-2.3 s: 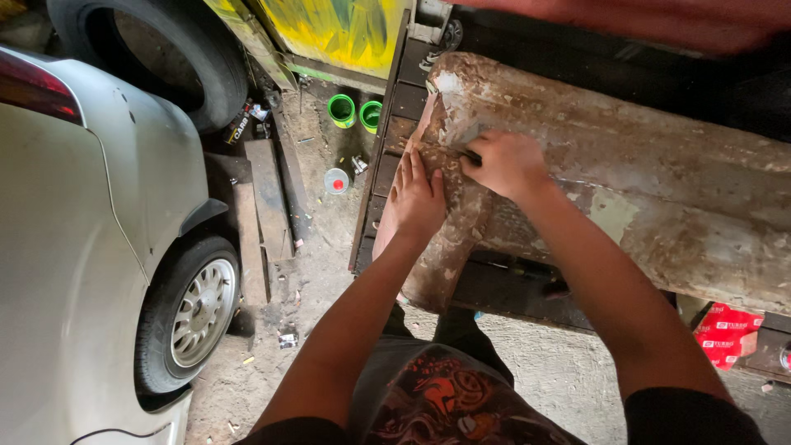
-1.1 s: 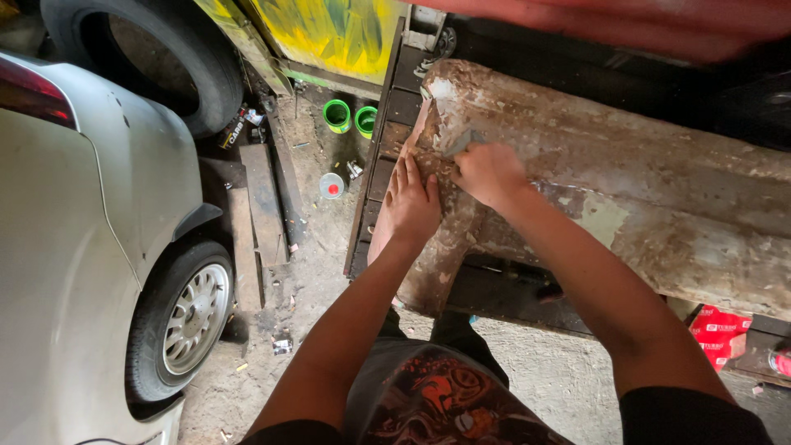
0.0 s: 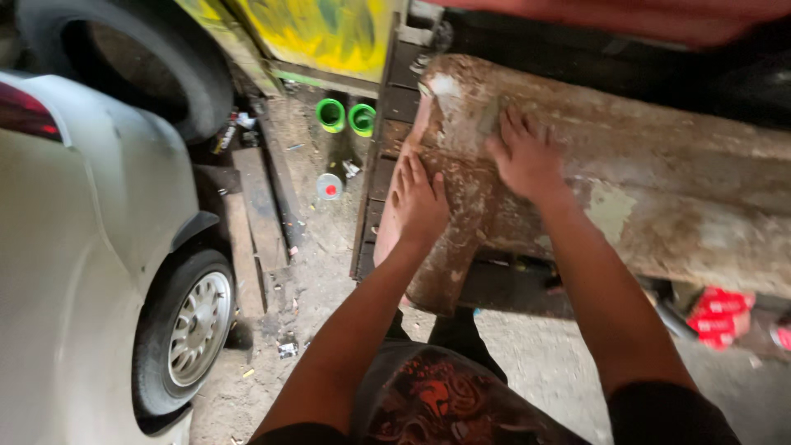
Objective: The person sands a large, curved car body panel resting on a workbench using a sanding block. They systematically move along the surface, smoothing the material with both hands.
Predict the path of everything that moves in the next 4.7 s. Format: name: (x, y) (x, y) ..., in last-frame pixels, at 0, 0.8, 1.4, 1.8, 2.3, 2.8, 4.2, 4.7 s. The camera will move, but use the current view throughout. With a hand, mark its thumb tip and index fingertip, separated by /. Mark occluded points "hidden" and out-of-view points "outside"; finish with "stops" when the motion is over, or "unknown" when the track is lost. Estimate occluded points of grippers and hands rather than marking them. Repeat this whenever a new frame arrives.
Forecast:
grey folded sandpaper: (493, 119) (506, 126) (478, 124) (482, 129) (491, 119) (502, 128) (448, 130) (442, 141)
left hand: (440, 176)/(408, 152) (441, 177)/(410, 154) (425, 173)/(397, 149) (422, 174)/(395, 151) (431, 178)/(401, 155) stops
right hand: (472, 146)/(491, 115) (477, 148)/(515, 116) (478, 147)/(500, 126) (483, 146)/(488, 115) (493, 135)/(487, 125) (509, 148)/(495, 135) (457, 148)/(448, 141) (462, 146)/(454, 148)

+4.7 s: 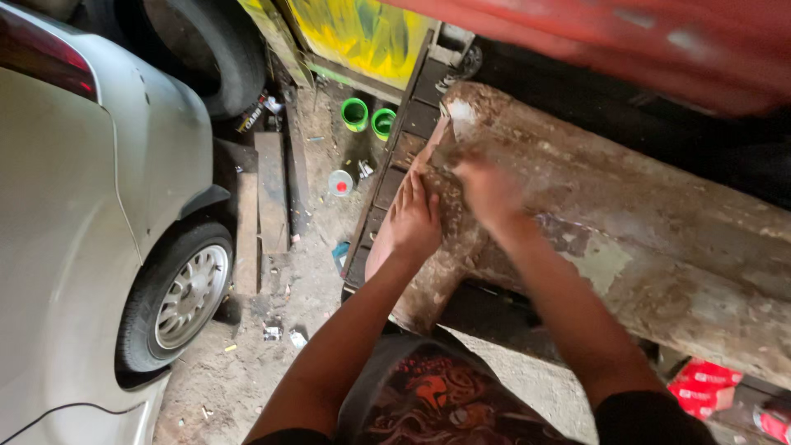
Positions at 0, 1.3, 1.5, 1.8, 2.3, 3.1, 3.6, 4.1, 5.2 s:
grey folded sandpaper: (455, 161) (485, 156) (493, 149) (467, 153) (445, 160) (453, 164) (519, 177) (514, 199) (454, 199)
left hand: (435, 196)/(412, 171) (438, 196)/(415, 170) (438, 195)/(416, 170) (439, 192)/(418, 167) (411, 213)/(417, 188) (402, 244)/(411, 219) (402, 237)/(408, 215) (410, 213)/(421, 188) (399, 240)/(407, 214)
right hand: (473, 170)/(465, 170) (497, 174)/(489, 163) (499, 172)/(492, 163) (481, 169)/(477, 159) (463, 169)/(450, 155) (466, 176)/(450, 161) (527, 177)/(532, 174) (511, 213)/(516, 194) (445, 246)/(442, 218)

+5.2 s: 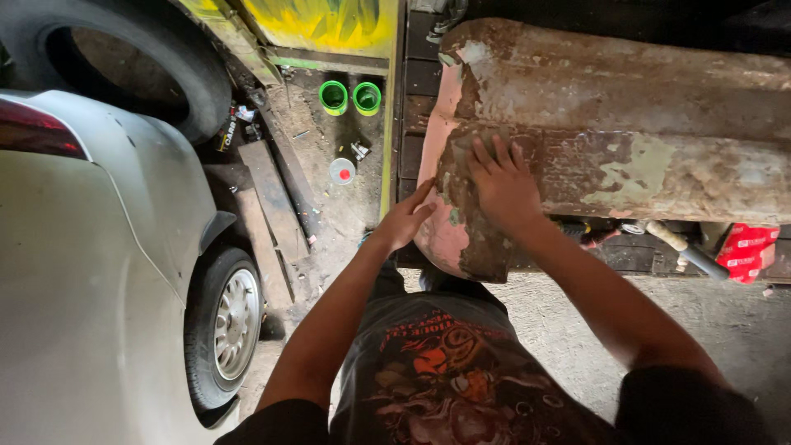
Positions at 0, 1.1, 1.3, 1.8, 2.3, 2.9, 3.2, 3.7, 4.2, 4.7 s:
grey folded sandpaper: (480, 148) (491, 194) (507, 147) (494, 158) (479, 167) (487, 183) (494, 180) (489, 177) (480, 190) (495, 158)
left hand: (434, 206)/(431, 179) (423, 192)/(432, 182) (417, 184)/(436, 178) (417, 163)/(433, 160) (409, 147)/(428, 152) (435, 139)/(449, 127) (442, 151)/(455, 137) (432, 143)/(451, 130) (433, 138)/(453, 128) (429, 149)/(448, 137)
right hand: (483, 197)/(473, 170) (488, 206)/(475, 177) (487, 192)/(483, 163) (482, 183)/(479, 154) (473, 189)/(467, 160) (465, 212)/(466, 180) (463, 214)/(475, 187) (456, 207)/(473, 175) (437, 218)/(464, 172) (442, 210)/(478, 164)

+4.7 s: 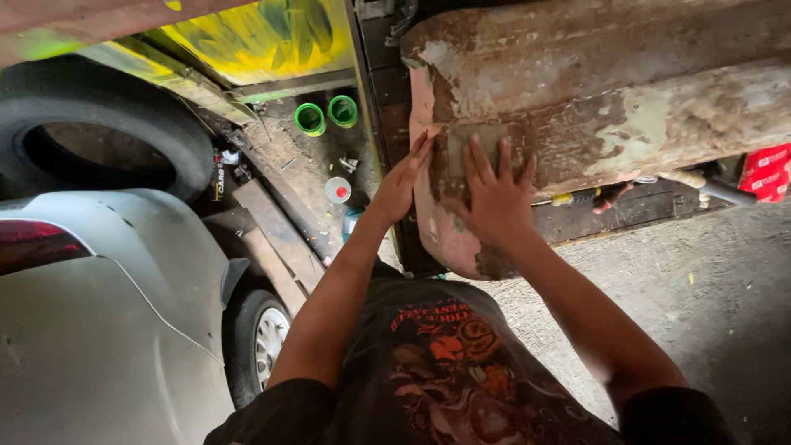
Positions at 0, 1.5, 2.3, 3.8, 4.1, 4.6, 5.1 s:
left hand: (416, 156)/(432, 138) (419, 156)/(431, 138) (420, 154)/(434, 136) (427, 140)/(441, 122) stops
right hand: (445, 214)/(469, 158) (470, 188)/(477, 157) (450, 166)/(468, 168) (455, 175)/(478, 165) (469, 162)/(478, 160) (472, 161)/(478, 162) (460, 181)/(463, 151)

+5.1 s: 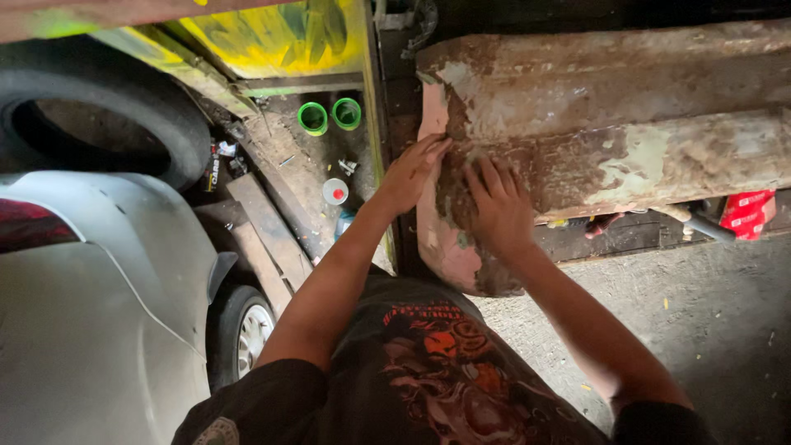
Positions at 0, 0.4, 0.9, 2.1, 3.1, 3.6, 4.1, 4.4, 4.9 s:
grey folded sandpaper: (487, 169) (497, 161) (491, 189) (493, 163) (495, 166) (498, 168) (495, 172) (498, 193) (487, 157)
right hand: (463, 196)/(470, 167) (481, 211)/(479, 171) (475, 211)/(467, 176) (479, 206)/(473, 174) (478, 204)/(472, 170) (473, 203)/(476, 163) (477, 207)/(473, 170) (473, 214)/(472, 183) (479, 202)/(471, 169)

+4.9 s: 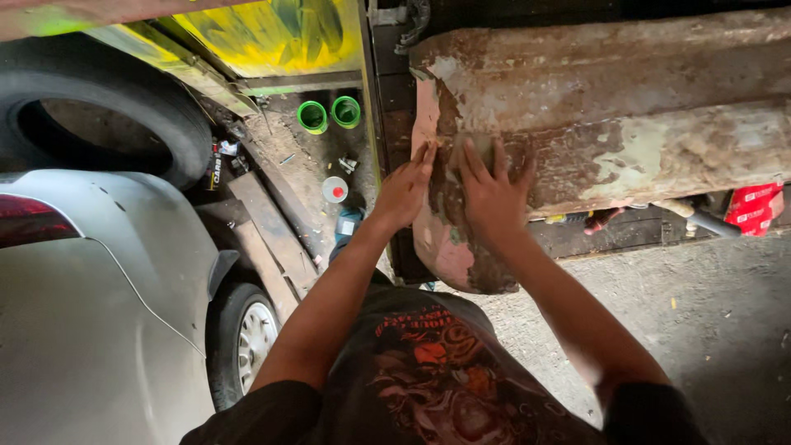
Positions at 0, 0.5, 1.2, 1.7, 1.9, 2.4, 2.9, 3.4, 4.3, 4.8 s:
grey folded sandpaper: (482, 153) (491, 200) (542, 144) (548, 156) (549, 157) (538, 153) (535, 142) (486, 156) (493, 167) (481, 163)
left hand: (427, 168)/(433, 142) (428, 165)/(432, 140) (422, 166)/(430, 144) (413, 175)/(427, 154) (419, 182)/(423, 155) (471, 200)/(457, 153) (466, 190)/(457, 146) (438, 195)/(440, 159) (441, 173)/(443, 141) (441, 174)/(444, 144)
right hand: (474, 198)/(466, 165) (466, 213)/(462, 180) (539, 165)/(542, 141) (542, 181)/(548, 156) (545, 182)/(552, 159) (534, 178)/(538, 152) (524, 171)/(525, 147) (470, 189)/(468, 167) (472, 200)/(474, 176) (466, 208)/(464, 177)

